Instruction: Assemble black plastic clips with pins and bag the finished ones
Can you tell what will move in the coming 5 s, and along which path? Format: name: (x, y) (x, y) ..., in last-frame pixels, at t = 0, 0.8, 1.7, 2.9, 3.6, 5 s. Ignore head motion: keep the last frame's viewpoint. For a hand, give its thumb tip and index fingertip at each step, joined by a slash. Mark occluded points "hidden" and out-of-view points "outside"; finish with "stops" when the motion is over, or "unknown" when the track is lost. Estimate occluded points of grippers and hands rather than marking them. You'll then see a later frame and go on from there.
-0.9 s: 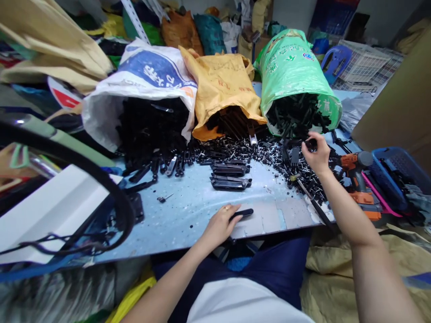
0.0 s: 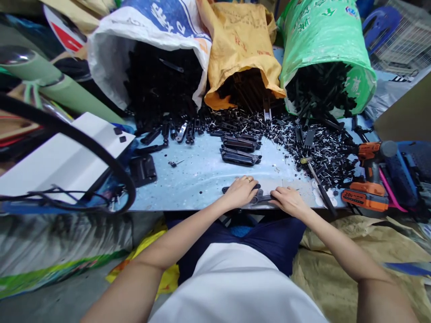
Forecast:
long black plastic channel piece: (240, 189) (235, 190) (248, 182) (249, 184) (254, 186) (251, 188)
black forked plastic strip: (266, 198) (266, 192) (276, 191) (279, 193) (277, 190) (262, 192)
left hand: (256, 189)/(258, 185) (259, 199)/(256, 187) (222, 182)/(227, 186) (229, 182)/(236, 178) (261, 194)/(255, 183) (254, 210)/(256, 184)
right hand: (268, 202)/(272, 197) (265, 195)/(266, 191) (276, 162)/(276, 163) (264, 191)/(258, 180) (264, 192)/(260, 181) (246, 167)/(245, 158)

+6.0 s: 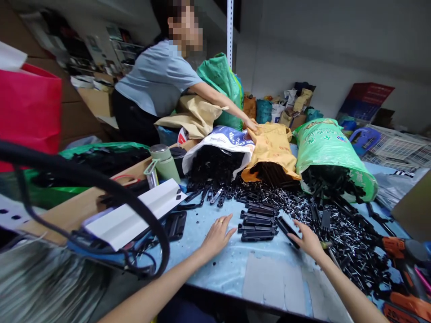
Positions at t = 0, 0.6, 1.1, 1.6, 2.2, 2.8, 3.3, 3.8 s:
orange woven sack: (271, 153) (270, 141) (256, 130) (266, 141) (289, 155) (280, 177) (288, 172) (270, 165)
left hand: (233, 226)/(234, 214) (260, 172)/(264, 173) (258, 190)/(263, 189) (249, 178)/(249, 180) (265, 174)/(265, 168) (262, 172)/(265, 166) (308, 205)/(307, 180) (283, 214)/(286, 199)
right hand: (291, 229)/(291, 219) (272, 130)/(283, 124) (243, 132)/(249, 124) (272, 126)/(272, 127) (298, 210)/(314, 230) (263, 256)/(272, 278) unknown

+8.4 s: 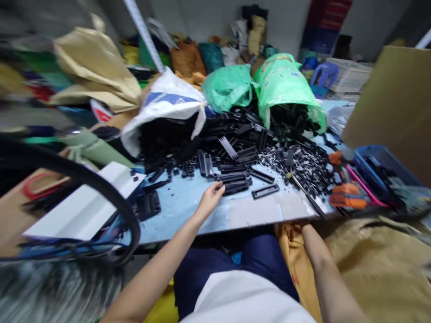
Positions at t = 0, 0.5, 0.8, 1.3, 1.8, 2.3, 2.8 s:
long black plastic channel piece: (265, 191) (265, 191) (265, 191) (265, 191) (265, 191) (265, 191) (256, 196)
short black ball-end arm: hidden hidden hidden hidden (163, 166) (222, 206) (227, 199)
left hand: (223, 185)/(222, 183) (227, 196)/(227, 190) (230, 203)/(230, 196) (193, 195)/(190, 189) (167, 181)/(174, 178) (219, 206)/(219, 199) (227, 203)/(229, 197)

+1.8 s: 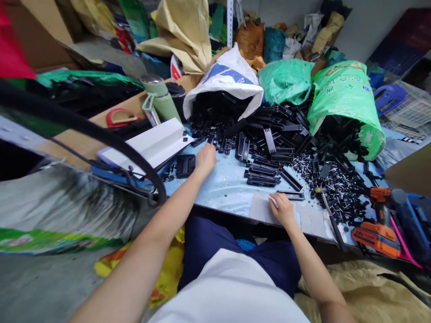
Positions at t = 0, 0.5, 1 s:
long black plastic channel piece: (291, 196) (291, 196) (282, 200)
short black ball-end arm: (211, 140) (248, 197) (255, 192)
left hand: (210, 154)/(214, 153) (245, 196)/(247, 189) (254, 196)/(256, 191)
right hand: (270, 198)/(267, 194) (259, 183)/(262, 170) (276, 195)/(275, 189)

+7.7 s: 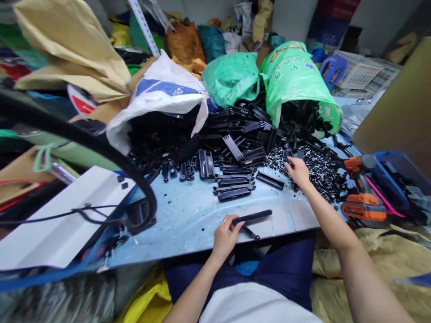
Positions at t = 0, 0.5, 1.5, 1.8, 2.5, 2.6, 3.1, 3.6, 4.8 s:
black forked plastic strip: hidden (296, 139) (271, 225) (272, 223) (273, 217) (273, 216) (281, 213) stops
left hand: (241, 220)/(240, 220) (244, 221)/(241, 218) (256, 219)/(259, 213) (266, 227)/(261, 214) (266, 222)/(262, 214) (263, 216)/(264, 215) (257, 217)/(259, 212) (261, 239)/(252, 214) (235, 203)/(232, 199)
right hand: (285, 164)/(285, 160) (292, 145)/(295, 141) (277, 231)/(277, 225) (274, 228)/(277, 223) (274, 221)/(277, 215) (273, 219)/(275, 213) (261, 213)/(262, 215) (263, 210)/(264, 215) (279, 169)/(280, 171)

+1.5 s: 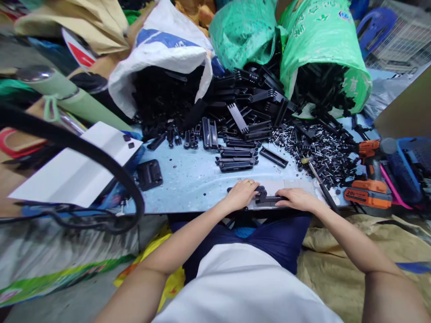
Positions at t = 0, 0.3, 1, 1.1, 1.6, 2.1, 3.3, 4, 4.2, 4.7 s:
black forked plastic strip: (271, 200) (272, 199) (274, 193) (273, 192) (281, 190) stops
left hand: (256, 192)/(259, 187) (265, 200)/(261, 188) (266, 196)/(263, 189) (263, 190)/(264, 190) (257, 191)/(260, 187) (259, 210)/(253, 188) (237, 174)/(234, 171) (230, 192)/(235, 188) (229, 192)/(235, 190) (266, 202)/(259, 187)
right hand: (275, 205)/(276, 201) (272, 203)/(277, 199) (273, 197)/(277, 192) (273, 195)/(275, 190) (261, 187)/(262, 190) (264, 185)/(265, 189) (286, 147)/(287, 150) (262, 184)/(266, 186) (262, 187)/(262, 188) (265, 198)/(262, 186)

